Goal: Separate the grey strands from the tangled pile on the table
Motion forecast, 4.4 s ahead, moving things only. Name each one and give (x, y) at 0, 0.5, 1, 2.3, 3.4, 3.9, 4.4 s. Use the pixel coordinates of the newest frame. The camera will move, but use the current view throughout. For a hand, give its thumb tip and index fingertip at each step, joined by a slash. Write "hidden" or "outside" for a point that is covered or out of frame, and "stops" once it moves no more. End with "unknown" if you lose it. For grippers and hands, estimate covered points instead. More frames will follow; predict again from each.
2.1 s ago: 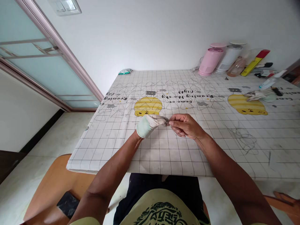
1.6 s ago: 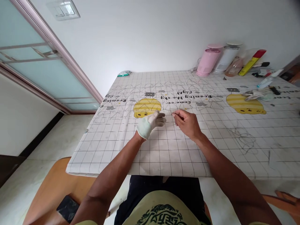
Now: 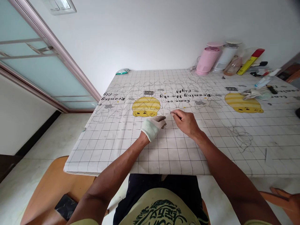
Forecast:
thin grey strand: (169, 114) (169, 114) (169, 115) (178, 121) hidden hidden hidden
left hand: (164, 121)/(168, 118) (163, 118)/(167, 120) (167, 124)/(169, 120) (185, 142)/(180, 145) (174, 133)/(176, 132) stops
right hand: (173, 114)/(171, 116) (173, 114)/(171, 116) (172, 113)/(170, 116) (176, 110)/(175, 113) (272, 142)/(268, 144) (262, 139)/(258, 142) (254, 146)/(252, 147)

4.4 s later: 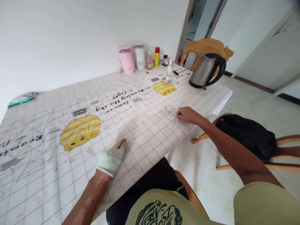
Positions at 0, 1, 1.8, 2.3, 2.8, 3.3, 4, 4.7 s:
thin grey strand: (177, 116) (115, 121) (111, 131) (111, 133) (107, 134) (106, 134) (105, 134) (105, 128)
left hand: (123, 143)/(126, 140) (106, 126)/(111, 123) (112, 132)/(116, 136) (113, 134)/(117, 136) (104, 136)/(111, 134) (105, 138)/(111, 137) (108, 134)/(112, 140) (99, 131)/(102, 131)
right hand: (179, 116)/(179, 118) (117, 122)/(120, 122) (105, 132)/(107, 131) (107, 133)/(109, 130) (105, 135)/(108, 132) (105, 135)/(105, 133) (106, 135)/(105, 133) (106, 128)/(111, 129)

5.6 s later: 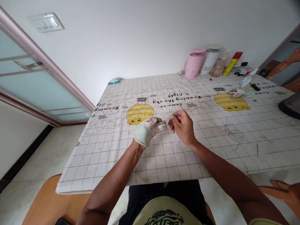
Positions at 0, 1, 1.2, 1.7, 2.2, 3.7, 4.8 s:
thin grey strand: (167, 117) (164, 119) (163, 119) (163, 121) (164, 120) (168, 124) (164, 125)
left hand: (160, 119)/(159, 122) (160, 124)/(164, 120) (157, 123)/(161, 120) (157, 125)/(162, 121) (160, 126)/(163, 123) (162, 128)/(157, 136) (160, 127)/(159, 131)
right hand: (171, 115)/(174, 117) (167, 121)/(164, 122) (166, 121)/(166, 122) (166, 123)/(166, 125) (166, 120)/(167, 123) (169, 120)/(173, 125) (166, 121)/(167, 127)

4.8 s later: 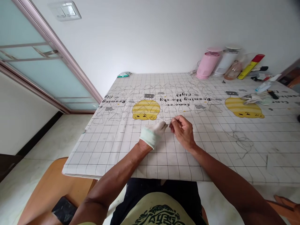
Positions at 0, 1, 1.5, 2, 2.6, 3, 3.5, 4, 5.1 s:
thin grey strand: (169, 123) (166, 119) (167, 119) (171, 115) (189, 113) (196, 112) hidden hidden hidden
long tangled grey strand: (243, 142) (243, 142) (243, 142) (243, 142) (243, 142) (243, 142) (243, 142) (246, 145) (259, 148)
left hand: (165, 124)/(163, 128) (158, 120)/(163, 119) (160, 122)/(164, 120) (154, 116)/(158, 118) (156, 118)/(160, 121) (156, 118)/(159, 123) (160, 122)/(161, 121) (159, 122)/(160, 121) (162, 125)/(163, 124)
right hand: (172, 119)/(173, 125) (169, 121)/(169, 125) (172, 120)/(171, 123) (179, 114)/(178, 118) (191, 113)/(191, 117) (198, 112)/(200, 113) (267, 143)/(266, 144) (240, 134)/(240, 134) (273, 129)/(278, 132)

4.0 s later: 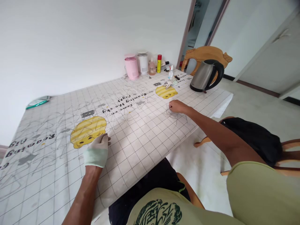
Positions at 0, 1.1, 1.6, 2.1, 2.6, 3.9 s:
long tangled grey strand: (176, 116) (182, 114) (183, 113) (185, 112) (189, 113) (149, 116)
left hand: (106, 136)/(109, 135) (111, 137)/(114, 135) (112, 137)/(114, 136) (112, 137)/(114, 136) (114, 137)/(116, 136) (144, 120)/(148, 118)
right hand: (171, 111)/(171, 111) (182, 99)/(184, 100) (185, 110)/(184, 109) (186, 102)/(186, 103) (187, 99)/(189, 99) (147, 115)/(151, 114)

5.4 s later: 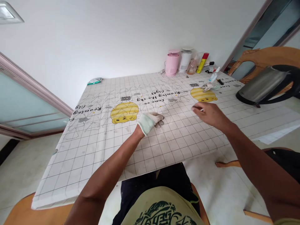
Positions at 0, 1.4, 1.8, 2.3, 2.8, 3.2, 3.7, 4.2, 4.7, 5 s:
long tangled grey strand: (187, 111) (148, 115) (147, 116) (149, 116) (144, 116) (147, 114) (147, 117) (148, 116) (145, 121) (145, 122)
left hand: (163, 118)/(164, 119) (144, 117)/(146, 115) (144, 117)/(147, 116) (146, 121)/(149, 123) (142, 118)/(146, 122) (145, 116)/(147, 115) (143, 116)/(147, 119) (140, 114)/(142, 116) (142, 115)/(144, 118) (143, 118)/(143, 120)
right hand: (192, 111)/(192, 112) (148, 115)/(150, 118) (148, 116)/(149, 119) (152, 110)/(149, 112) (149, 113)/(144, 114) (151, 111)/(146, 113) (152, 115)/(148, 116) (151, 119)/(151, 118) (146, 123)/(148, 125) (146, 123)/(152, 127)

